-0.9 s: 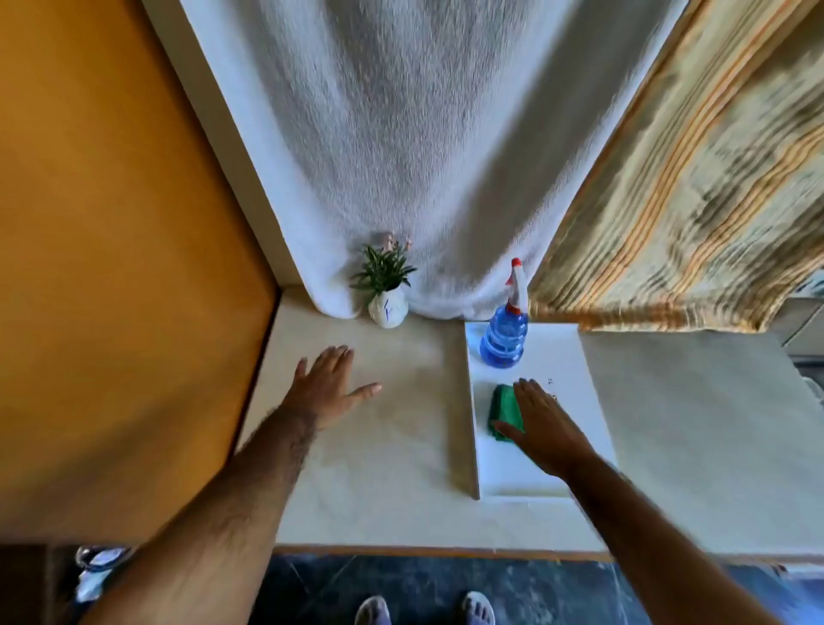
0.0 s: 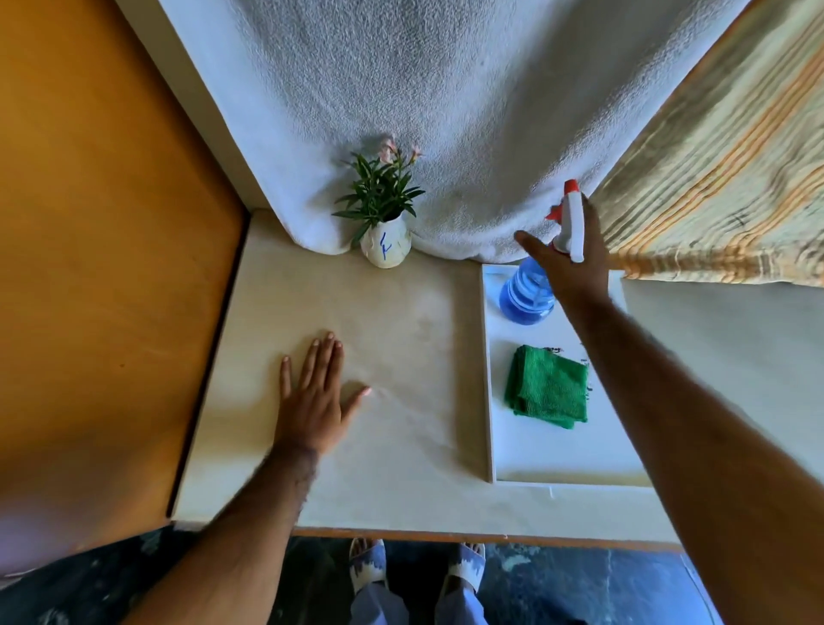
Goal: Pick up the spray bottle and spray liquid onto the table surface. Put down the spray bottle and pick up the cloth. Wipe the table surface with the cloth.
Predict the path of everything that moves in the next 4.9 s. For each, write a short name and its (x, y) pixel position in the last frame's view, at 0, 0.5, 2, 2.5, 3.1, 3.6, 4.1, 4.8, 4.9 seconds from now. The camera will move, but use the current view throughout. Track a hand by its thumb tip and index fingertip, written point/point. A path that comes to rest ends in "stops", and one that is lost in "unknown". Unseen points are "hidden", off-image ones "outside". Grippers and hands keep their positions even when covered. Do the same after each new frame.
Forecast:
blue spray bottle: (539, 272) (527, 240) (493, 284) (553, 269) stops
folded green cloth: (548, 385) (548, 385) (548, 385) (548, 385) (548, 385) (543, 373) (380, 272) (374, 273) (372, 277)
right hand: (521, 239)/(562, 201) (511, 223)/(511, 202) (488, 250)/(484, 240) (549, 236)/(558, 221) (511, 411)/(543, 359) (555, 411)/(541, 364) (392, 288)/(373, 271) (384, 292)/(365, 275) (384, 293)/(364, 279)

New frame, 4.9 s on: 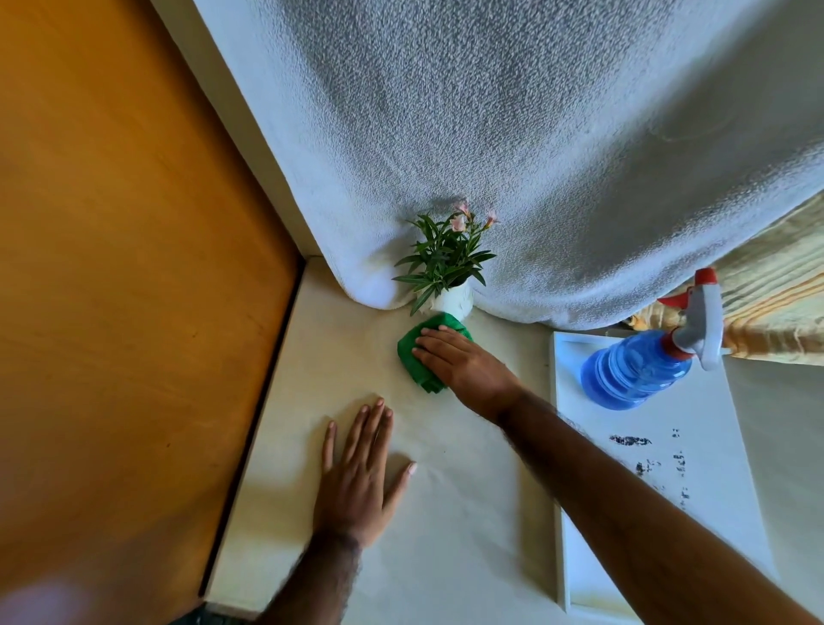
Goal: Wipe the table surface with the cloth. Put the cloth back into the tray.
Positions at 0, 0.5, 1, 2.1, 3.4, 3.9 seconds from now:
folded green cloth: (433, 350) (430, 343) (437, 334) (427, 352) (519, 410) (622, 497)
right hand: (442, 362)/(422, 345) (446, 345)/(421, 340) (441, 334)/(424, 332) (448, 359)/(416, 348) (547, 427)/(515, 382) (605, 519)/(616, 462)

